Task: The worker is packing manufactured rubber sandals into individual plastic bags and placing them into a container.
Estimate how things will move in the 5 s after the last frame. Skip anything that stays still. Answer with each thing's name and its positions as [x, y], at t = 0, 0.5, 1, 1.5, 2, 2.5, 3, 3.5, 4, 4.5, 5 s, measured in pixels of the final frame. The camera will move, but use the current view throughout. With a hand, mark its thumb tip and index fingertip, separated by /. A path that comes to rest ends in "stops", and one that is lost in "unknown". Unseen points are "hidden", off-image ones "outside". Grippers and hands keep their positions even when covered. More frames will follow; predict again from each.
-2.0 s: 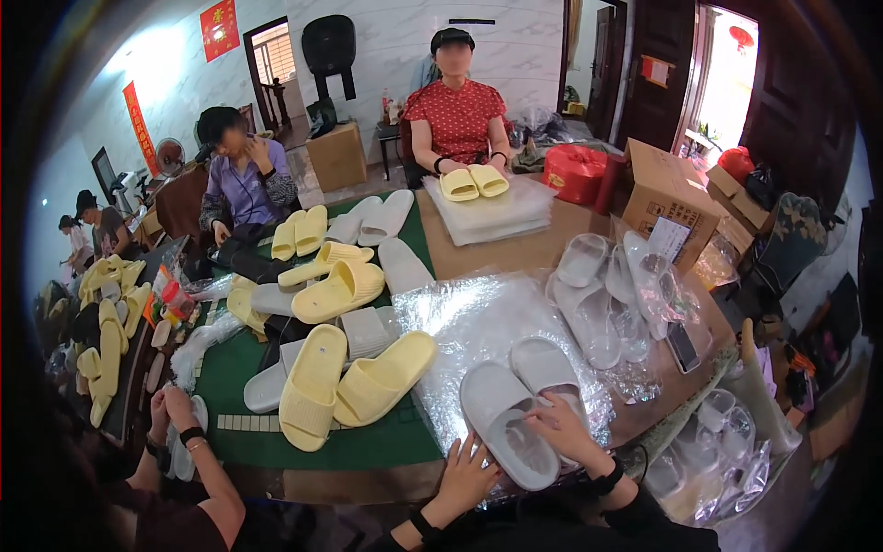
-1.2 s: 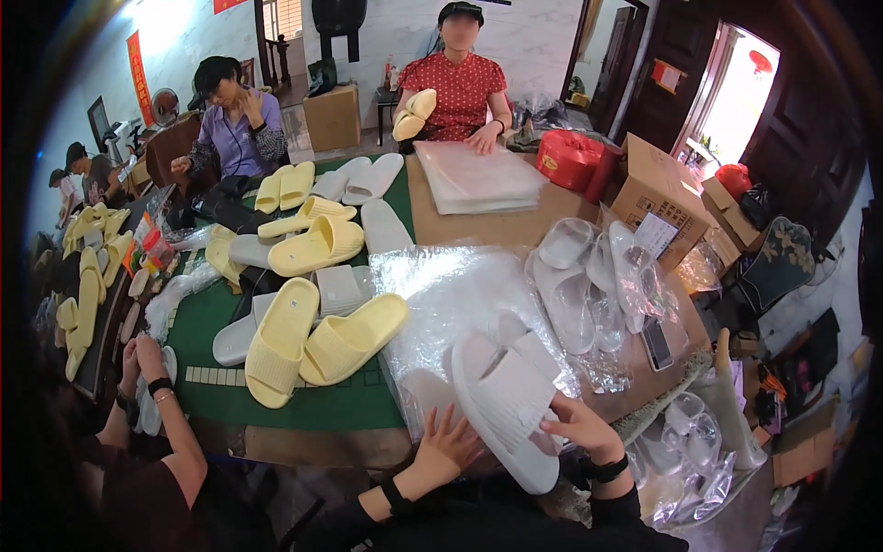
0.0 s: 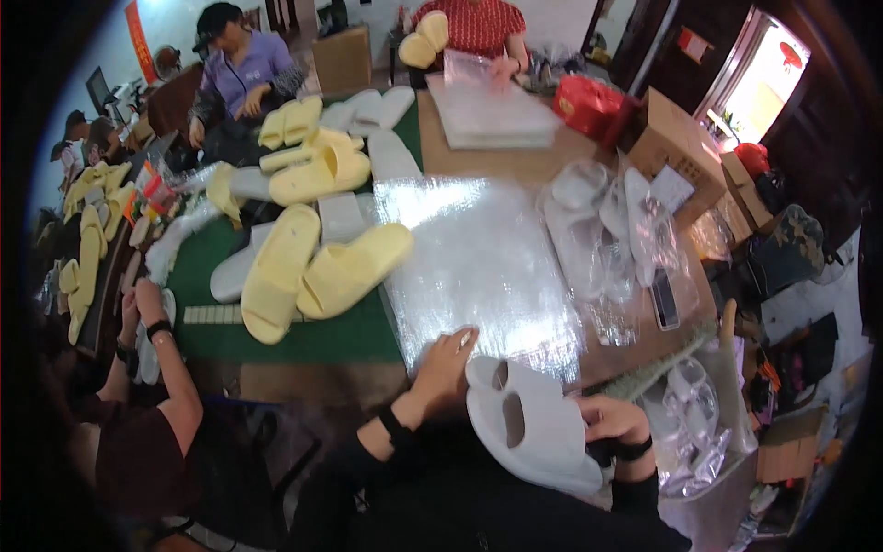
pair of grey rubber sandals: [531, 422] [545, 383] [524, 359] [519, 325] [488, 315] [483, 290] [474, 295] [464, 297] stops
clear plastic bag: [476, 283] [472, 285] [479, 292] [498, 281] [490, 301] [485, 294] [477, 295] stops
left hand: [468, 366]/[476, 330] [459, 350]/[463, 340] [490, 381]/[504, 369] [487, 393]/[459, 356] [457, 389]/[429, 334] [464, 385]/[469, 379] [454, 380]/[457, 378] [436, 379]/[431, 388] stops
right hand: [578, 438]/[550, 419] [542, 419]/[550, 404] [518, 397]/[533, 386] [505, 373]/[520, 353] [468, 327]/[495, 301] [460, 298]/[482, 272] [463, 383]/[467, 349] [470, 387]/[482, 344] [486, 390]/[502, 338] [494, 381]/[505, 337] [494, 373]/[507, 337]

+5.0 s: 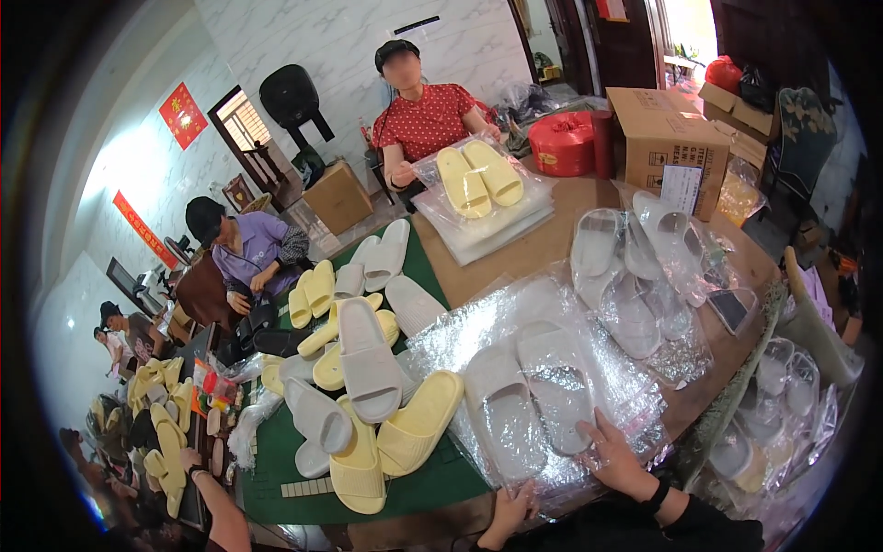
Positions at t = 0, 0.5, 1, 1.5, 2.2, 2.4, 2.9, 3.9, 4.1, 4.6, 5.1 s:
clear plastic bag: [538, 393] [541, 395] [530, 403] [546, 398] [541, 404] [539, 402] [552, 392] [530, 410] stops
left hand: [532, 482]/[533, 491] [532, 478]/[533, 491] [530, 469]/[539, 470] [543, 457]/[556, 459] [536, 463]/[540, 475] [536, 465]/[540, 475] [546, 460]/[556, 468] [524, 521]/[531, 514] outside outside outside
right hand: [582, 458]/[583, 424] [588, 457]/[584, 424] [469, 201]/[475, 82] outside/[515, 528] [491, 301]/[465, 215] [540, 164]/[537, 75] [783, 174]/[769, 143] [784, 82]/[788, 55] unknown

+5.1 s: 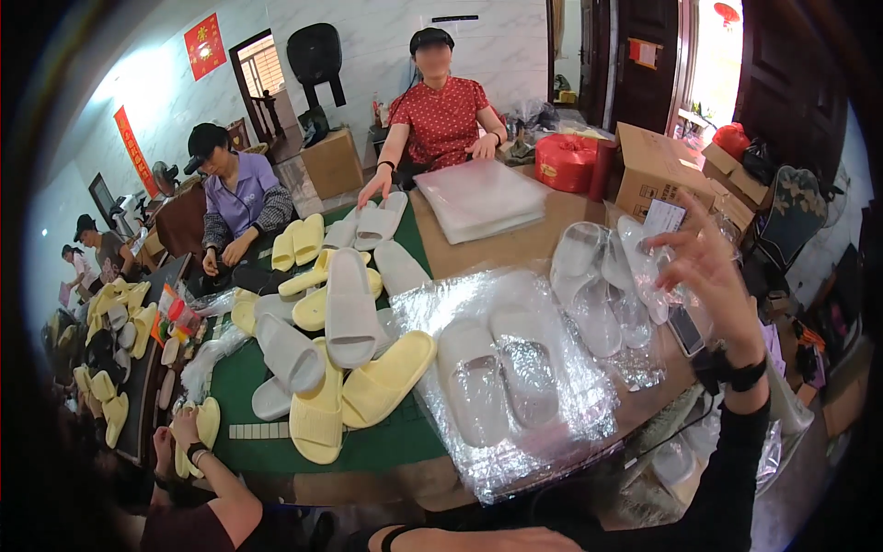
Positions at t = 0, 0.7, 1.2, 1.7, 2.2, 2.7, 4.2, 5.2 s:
right hand: [688, 260]/[697, 195] [719, 232]/[725, 185] [728, 236]/[735, 193] [709, 240]/[717, 196] [715, 243]/[724, 199] [713, 240]/[722, 197] [592, 313]/[613, 232] [553, 392]/[602, 291]

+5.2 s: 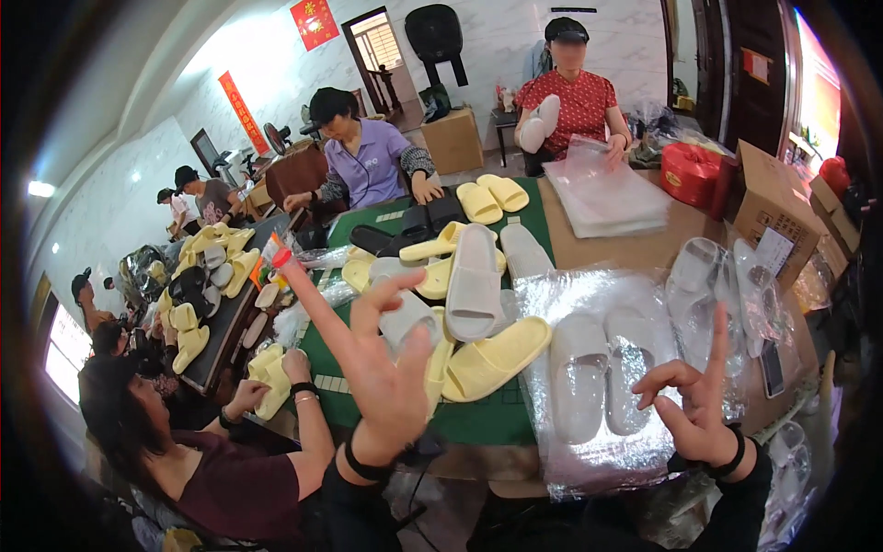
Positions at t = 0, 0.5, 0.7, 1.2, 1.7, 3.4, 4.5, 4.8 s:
pair of grey rubber sandals: [603, 373] [603, 373] [603, 373] [618, 378] [619, 386] stops
clear plastic bag: [604, 378] [604, 378] [604, 378] [618, 384] stops
left hand: [427, 331]/[299, 270] [575, 445]/[564, 402] [570, 430]/[548, 400] [601, 441]/[602, 439] [610, 389]/[605, 378] [558, 289]/[559, 281] [595, 307]/[594, 292] [592, 307]/[590, 293]
right hand: [660, 400]/[722, 307] [699, 547]/[693, 545] [667, 468]/[704, 430] [614, 453]/[621, 407] [630, 447]/[616, 419] [479, 520]/[469, 486] [500, 498]/[493, 450] [497, 497]/[497, 440]

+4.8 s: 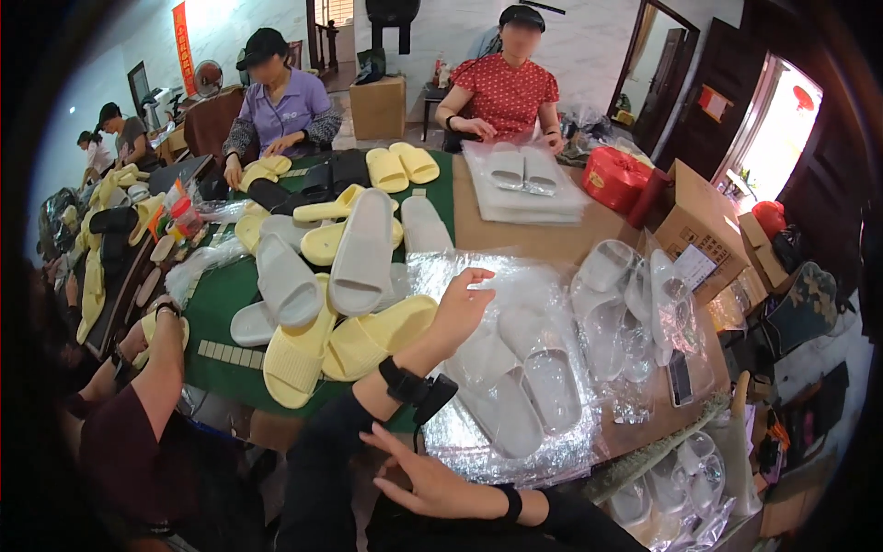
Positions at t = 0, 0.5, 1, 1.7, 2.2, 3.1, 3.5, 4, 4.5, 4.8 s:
pair of grey rubber sandals: [516, 379] [516, 379] [516, 379] [516, 379] [516, 379] [516, 379] [545, 368] [581, 414] [658, 452] [684, 453]
clear plastic bag: [516, 382] [516, 382] [516, 382] [516, 382] [516, 382] [516, 382] [541, 374] [579, 412] [662, 438] [692, 434]
pair of grey rubber sandals: [327, 264] [327, 264] [327, 264] [347, 244] [359, 259] [422, 314] [439, 354] [461, 312] [508, 364] [508, 364]
left hand: [492, 294]/[492, 279] [502, 293]/[501, 277] [429, 267]/[430, 252] [350, 263]/[366, 223] [379, 285]/[370, 247] [428, 292]/[406, 280] [414, 339]/[424, 332] [424, 315]/[421, 308] [639, 493]/[678, 392] [770, 415]/[771, 316]
right hand: [384, 491]/[380, 430] [388, 480]/[382, 423] outside [484, 502]/[462, 473] [465, 480]/[407, 503] [558, 477]/[539, 428] [496, 402]/[503, 362] [606, 403]/[613, 395] [692, 448]/[698, 444] [717, 447]/[723, 444]

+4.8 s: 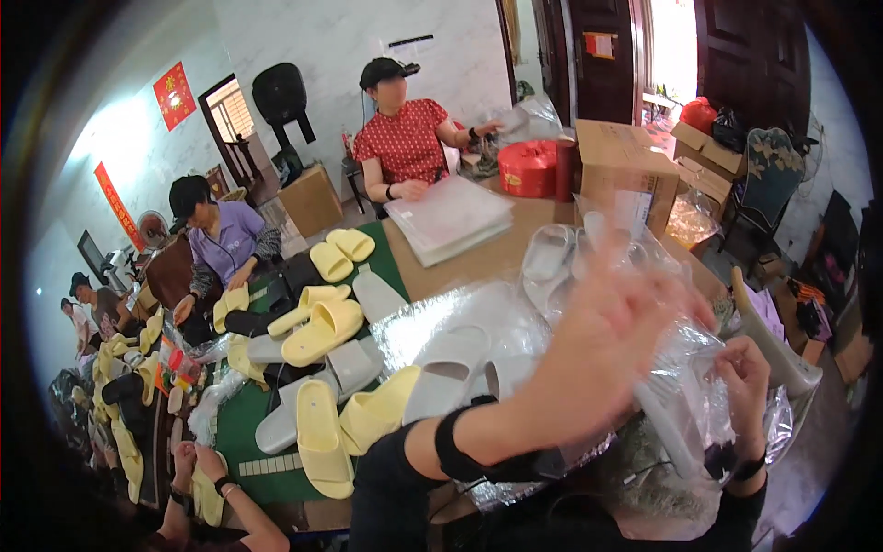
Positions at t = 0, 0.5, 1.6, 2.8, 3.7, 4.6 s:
pair of grey rubber sandals: [676, 386] [731, 368] [728, 389] [749, 397] stops
clear plastic bag: [676, 366] [726, 348] [728, 389] [749, 397] stops
left hand: [694, 333]/[657, 232] [739, 490]/[773, 436] [646, 451]/[644, 453] [652, 456]/[649, 460] [632, 444]/[641, 431] [485, 285]/[491, 275]
right hand: [717, 361]/[721, 356] [764, 349]/[768, 343] [749, 399]/[763, 368] [584, 512]/[645, 494] [526, 453]/[546, 404] [458, 425]/[443, 386]

